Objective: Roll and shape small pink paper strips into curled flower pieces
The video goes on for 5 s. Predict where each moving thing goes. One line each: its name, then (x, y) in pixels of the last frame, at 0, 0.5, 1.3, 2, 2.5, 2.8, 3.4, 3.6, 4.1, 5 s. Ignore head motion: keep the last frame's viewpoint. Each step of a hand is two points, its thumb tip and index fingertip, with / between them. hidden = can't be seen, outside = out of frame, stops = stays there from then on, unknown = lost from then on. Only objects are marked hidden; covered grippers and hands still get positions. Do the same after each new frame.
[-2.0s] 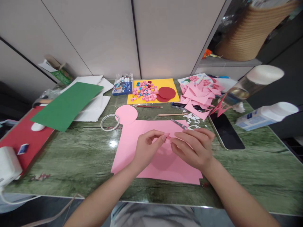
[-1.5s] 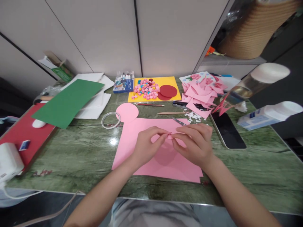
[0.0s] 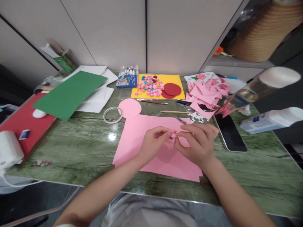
small pink paper flower piece: (173, 135) (173, 134) (175, 135) (174, 133) (172, 132) (171, 131) (175, 135) (173, 131) (156, 120) (157, 119)
left hand: (173, 132)/(175, 133) (172, 132)/(175, 134) (175, 137)/(176, 135) (174, 134)/(174, 135) (174, 133)/(174, 137) (173, 133)/(173, 136) (174, 139)/(175, 138) (172, 134)/(173, 133) (156, 119)/(158, 120) (157, 119)/(159, 120)
right hand: (178, 135)/(179, 136) (178, 135)/(180, 135) (178, 136)/(180, 135) (174, 133)/(175, 135) (173, 132)/(172, 131) (172, 131)/(172, 130) (176, 137)/(179, 134) (174, 132)/(176, 126) (234, 134)/(242, 133) unknown

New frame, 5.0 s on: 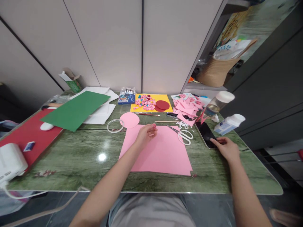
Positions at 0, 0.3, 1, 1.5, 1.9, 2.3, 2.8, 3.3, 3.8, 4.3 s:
small pink paper flower piece: (154, 125) (154, 126) (153, 125) (153, 124) (153, 124) (152, 124) (161, 129) stops
thin wooden stick: (165, 122) (165, 122) (165, 122) (165, 122) (164, 122) (165, 114) (172, 125) (175, 127) stops
left hand: (154, 126)/(155, 126) (154, 125)/(155, 127) (153, 125)/(154, 126) (153, 124)/(154, 126) (153, 123)/(155, 125) (153, 123)/(154, 126) (161, 129)/(161, 130) (165, 133)/(165, 134) (161, 130)/(162, 133) (162, 130)/(163, 132)

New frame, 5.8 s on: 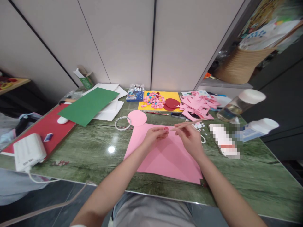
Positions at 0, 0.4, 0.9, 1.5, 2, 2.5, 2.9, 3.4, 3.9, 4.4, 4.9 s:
thin wooden stick: (187, 125) (182, 129) (176, 135) (179, 141) (176, 141) (175, 143) (177, 144) (176, 141) stops
right hand: (177, 130)/(175, 128) (174, 131)/(172, 131) (172, 135)/(168, 132) (172, 136)/(172, 139) (169, 138)/(166, 132) (169, 138)/(165, 134) (167, 139)/(171, 140) (170, 137)/(165, 132) (170, 136)/(169, 137) (168, 137)/(169, 132) (170, 137)/(167, 134)

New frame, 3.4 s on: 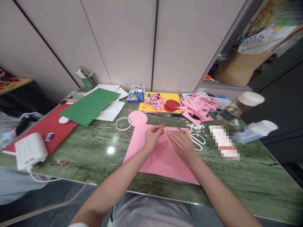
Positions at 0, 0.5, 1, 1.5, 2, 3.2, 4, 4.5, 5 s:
right hand: (170, 138)/(165, 132) (170, 137)/(170, 138) (169, 138)/(169, 133) (171, 137)/(168, 134) (171, 137)/(174, 141) (171, 137)/(170, 136) (171, 137)/(168, 133) (172, 138)/(170, 135) (171, 137)/(173, 139)

